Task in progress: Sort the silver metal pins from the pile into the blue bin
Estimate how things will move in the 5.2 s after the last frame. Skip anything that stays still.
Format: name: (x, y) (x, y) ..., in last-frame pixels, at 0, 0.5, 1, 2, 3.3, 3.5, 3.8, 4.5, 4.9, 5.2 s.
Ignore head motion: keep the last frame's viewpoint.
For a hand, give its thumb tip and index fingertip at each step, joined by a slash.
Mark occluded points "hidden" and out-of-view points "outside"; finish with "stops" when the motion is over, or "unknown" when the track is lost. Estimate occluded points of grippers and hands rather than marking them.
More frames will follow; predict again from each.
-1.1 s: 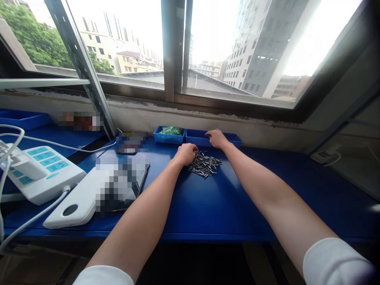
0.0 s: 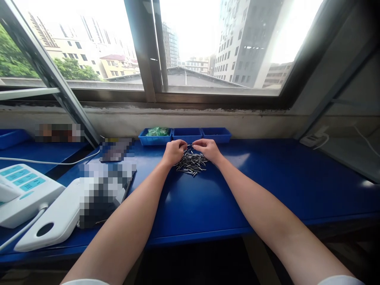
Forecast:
silver metal pin: hidden hidden hidden hidden (200, 144) (206, 137) (211, 129) hidden hidden hidden
left hand: (186, 146)/(188, 146) (185, 144)/(187, 143) (172, 149)/(174, 148) (172, 158)/(176, 157) (181, 153)/(175, 159) (181, 152)/(174, 160) (181, 151)/(173, 160) (177, 149)/(175, 153) (186, 143)/(186, 147) (189, 148)/(190, 148)
right hand: (193, 147)/(192, 145) (194, 148)/(190, 140) (209, 142)/(213, 130) (213, 143)/(214, 133) (203, 144)/(204, 142) (210, 136)/(209, 135) (213, 133)/(211, 129) (203, 146)/(199, 145) (191, 149)/(190, 151) (194, 146)/(193, 147)

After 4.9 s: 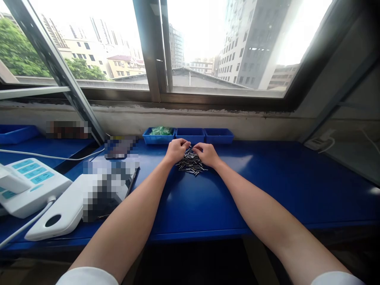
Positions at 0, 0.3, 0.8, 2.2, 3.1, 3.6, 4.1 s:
silver metal pin: hidden hidden hidden hidden (192, 145) (214, 131) hidden
left hand: (189, 143)/(189, 146) (192, 148)/(192, 148) (190, 144)/(189, 141) (179, 156)/(179, 155) (191, 146)/(192, 146) (179, 149)/(178, 148) (179, 153)/(179, 151)
right hand: (194, 149)/(192, 150) (196, 146)/(196, 147) (199, 145)/(196, 139) (209, 144)/(211, 135) (196, 148)/(192, 144) (212, 138)/(216, 130) (210, 143)/(217, 132)

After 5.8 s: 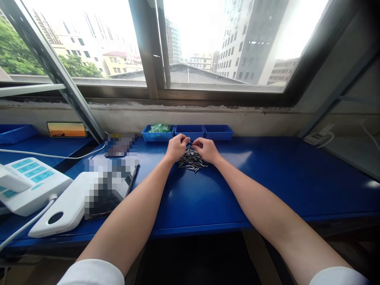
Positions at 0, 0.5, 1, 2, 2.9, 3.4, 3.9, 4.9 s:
silver metal pin: hidden hidden hidden hidden (195, 144) (192, 140) (214, 130) hidden
left hand: (189, 138)/(188, 142) (192, 142)/(192, 143) (190, 142)/(190, 145) (176, 159)/(175, 158) (193, 144)/(195, 145) (190, 140)/(191, 142) (178, 155)/(180, 152) (185, 149)/(185, 148)
right hand: (193, 146)/(192, 146) (196, 143)/(196, 146) (196, 143)/(193, 137) (209, 141)/(217, 129) (195, 143)/(196, 149) (196, 141)/(193, 138) (208, 137)/(216, 127) (208, 141)/(215, 129)

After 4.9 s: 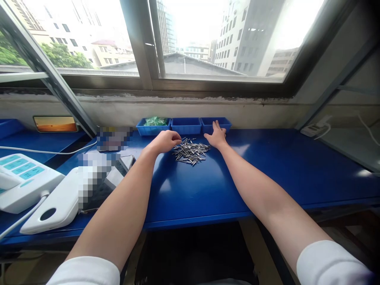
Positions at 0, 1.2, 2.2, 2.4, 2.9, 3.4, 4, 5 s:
silver metal pin: hidden (188, 135) (189, 132) (188, 133) (206, 123) hidden hidden hidden
left hand: (181, 142)/(181, 142) (187, 136)/(190, 130) (185, 134)/(188, 136) (185, 134)/(187, 138) (178, 135)/(177, 136) (175, 140)/(177, 139) (176, 145)/(179, 143) (176, 146)/(178, 145)
right hand: (206, 135)/(213, 122) (189, 136)/(188, 138) (193, 134)/(189, 129) (193, 135)/(189, 130) (202, 130)/(208, 120) (205, 134)/(213, 124) (189, 144)/(190, 144) (189, 143)/(190, 144)

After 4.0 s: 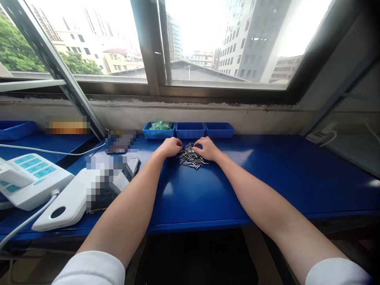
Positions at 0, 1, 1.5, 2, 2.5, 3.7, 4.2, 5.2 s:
left hand: (180, 148)/(183, 147) (180, 149)/(181, 148) (186, 143)/(188, 138) (193, 139)/(195, 138) (193, 139)/(195, 139) (192, 146)/(184, 142) (194, 146)/(192, 145) (192, 148)/(192, 148)
right hand: (193, 148)/(193, 148) (193, 147)/(193, 148) (193, 145)/(190, 143) (196, 141)/(195, 142) (196, 139)/(195, 138) (196, 134)/(196, 129) (200, 132)/(198, 129) (204, 138)/(202, 136)

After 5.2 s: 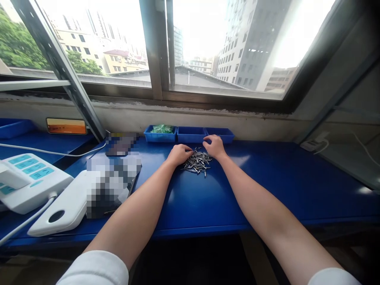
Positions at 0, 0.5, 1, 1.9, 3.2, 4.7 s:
left hand: (194, 152)/(194, 152) (195, 149)/(196, 149) (193, 146)/(194, 146) (183, 149)/(186, 149) (195, 144)/(196, 144) (187, 147)/(184, 147)
right hand: (205, 142)/(203, 141) (198, 149)/(195, 151) (199, 146)/(197, 144) (210, 141)/(210, 138) (197, 145)/(194, 143) (197, 132)/(198, 121)

